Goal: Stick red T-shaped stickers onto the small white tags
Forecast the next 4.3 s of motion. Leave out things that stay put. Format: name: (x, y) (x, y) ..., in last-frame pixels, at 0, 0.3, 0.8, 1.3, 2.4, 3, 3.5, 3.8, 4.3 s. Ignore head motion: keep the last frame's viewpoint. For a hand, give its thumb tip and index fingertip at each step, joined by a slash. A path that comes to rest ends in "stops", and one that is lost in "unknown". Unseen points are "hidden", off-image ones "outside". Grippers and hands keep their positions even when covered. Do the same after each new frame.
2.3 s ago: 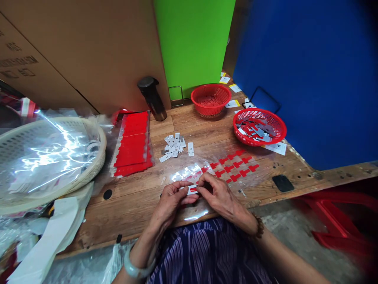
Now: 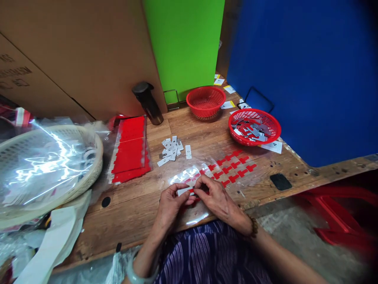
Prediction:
right hand: (198, 189)/(198, 192) (198, 189)/(197, 192) (196, 187)/(196, 188) (197, 185)/(196, 185) (198, 185)/(196, 187) (204, 184)/(200, 180) (192, 192)/(191, 192) stops

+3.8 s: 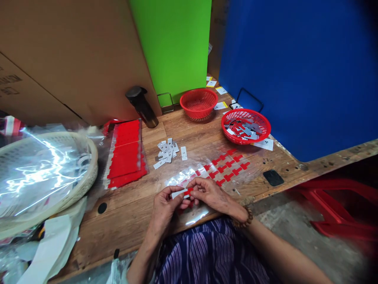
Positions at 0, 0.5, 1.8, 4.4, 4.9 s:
small white tag: (179, 193) (180, 193) (192, 218) hidden hidden
red T-shaped sticker: (189, 192) (190, 190) (192, 206) hidden hidden
clear sheet of red stickers: (206, 178) (206, 178) (206, 178) (201, 179) (211, 192)
left hand: (186, 193)/(182, 189) (188, 192)/(184, 189) (195, 215)/(186, 208) unknown
right hand: (189, 195)/(188, 191) (188, 192)/(187, 190) (194, 207)/(196, 208) (197, 218)/(193, 202) (203, 226)/(190, 219)

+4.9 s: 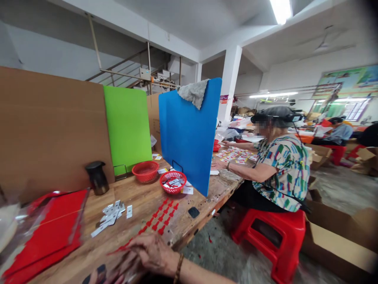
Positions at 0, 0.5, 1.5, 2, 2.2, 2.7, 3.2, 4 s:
clear sheet of red stickers: (148, 233) (112, 278) (104, 261) (105, 262) (106, 263) (109, 262) (115, 258) (113, 260)
pile of small white tags: (110, 215) (110, 215) (110, 215) (110, 215) (110, 214) (119, 209) (126, 211) (128, 212)
red T-shaped sticker: hidden hidden (139, 254) (146, 245) (148, 241) (150, 241) (156, 238) (156, 241)
right hand: (133, 251)/(123, 253) (143, 250)/(136, 255) (143, 240)/(138, 230) (123, 214)/(119, 209) (99, 227)/(101, 212) (114, 216)/(111, 213) (137, 209)/(136, 208) (145, 207)/(143, 207)

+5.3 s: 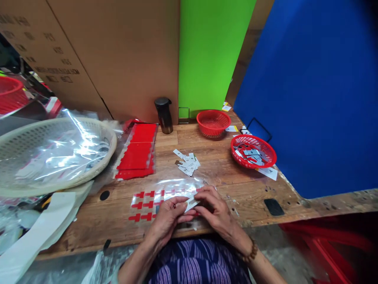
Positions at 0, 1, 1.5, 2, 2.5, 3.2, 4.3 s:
small white tag: (191, 204) (196, 212) (208, 192) (211, 192) (211, 189) (205, 193) (198, 210)
red T-shaped sticker: hidden hidden (217, 210) (216, 211) (217, 209) (224, 209) (205, 211)
left hand: (191, 203)/(189, 200) (196, 212)/(193, 208) (212, 195)/(209, 189) (216, 195)/(214, 189) (217, 192)/(213, 187) (209, 196)/(208, 190) (205, 218)/(200, 205)
right hand: (200, 205)/(195, 200) (211, 215)/(209, 200) (224, 211)/(220, 211) (222, 209)/(220, 209) (223, 208)/(219, 211) (230, 210)/(232, 212) (211, 210)/(211, 213)

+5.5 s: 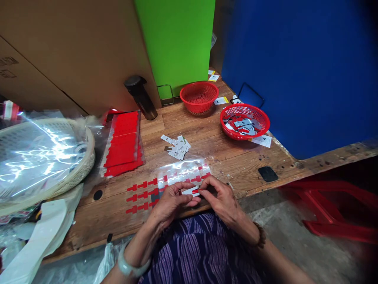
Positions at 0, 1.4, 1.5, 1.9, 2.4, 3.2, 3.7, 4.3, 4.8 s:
small white tag: (190, 191) (187, 188) (186, 187) (186, 186) (187, 187) (185, 187) (182, 190) stops
left hand: (197, 197)/(194, 186) (197, 189)/(192, 184) (195, 188)/(190, 183) (195, 188)/(190, 182) (195, 190)/(190, 183) (194, 190)/(188, 184) (190, 193)/(185, 187) (191, 191)/(185, 189) (189, 189)/(183, 187)
right hand: (203, 189)/(202, 192) (200, 190)/(200, 194) (199, 190)/(199, 194) (202, 187)/(199, 188) (203, 184)/(199, 186) (200, 186)/(196, 187) (199, 185)/(194, 184) (192, 187)/(191, 190) (186, 192)/(187, 188)

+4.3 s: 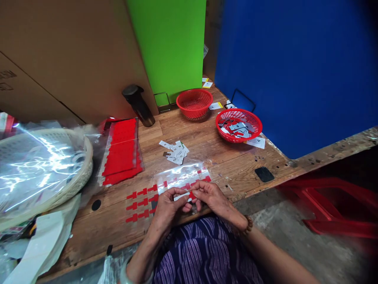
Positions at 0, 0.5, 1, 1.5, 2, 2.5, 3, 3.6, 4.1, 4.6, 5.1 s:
small white tag: (181, 196) (180, 195) (188, 190) hidden hidden hidden hidden hidden hidden hidden hidden
small white tag: hidden hidden hidden hidden hidden (186, 181) (191, 191) (196, 198) (192, 178) (198, 170) (197, 170)
left hand: (192, 195)/(186, 194) (189, 194)/(184, 192) (187, 188)/(186, 187) (185, 187)/(184, 185) (184, 187)/(183, 186) (182, 184)/(183, 179) (189, 189)/(188, 195) (194, 197)/(194, 201) (195, 180)/(191, 178) (202, 170)/(198, 169) (200, 172)/(197, 168)
right hand: (192, 191)/(191, 194) (186, 196)/(188, 193) (196, 184)/(196, 186) (197, 149)/(198, 146) (181, 163)/(178, 151) (191, 175)/(185, 179) (196, 191)/(193, 183) (200, 201)/(197, 193) (214, 179)/(211, 180) (213, 178)/(209, 178) (212, 179)/(210, 183)

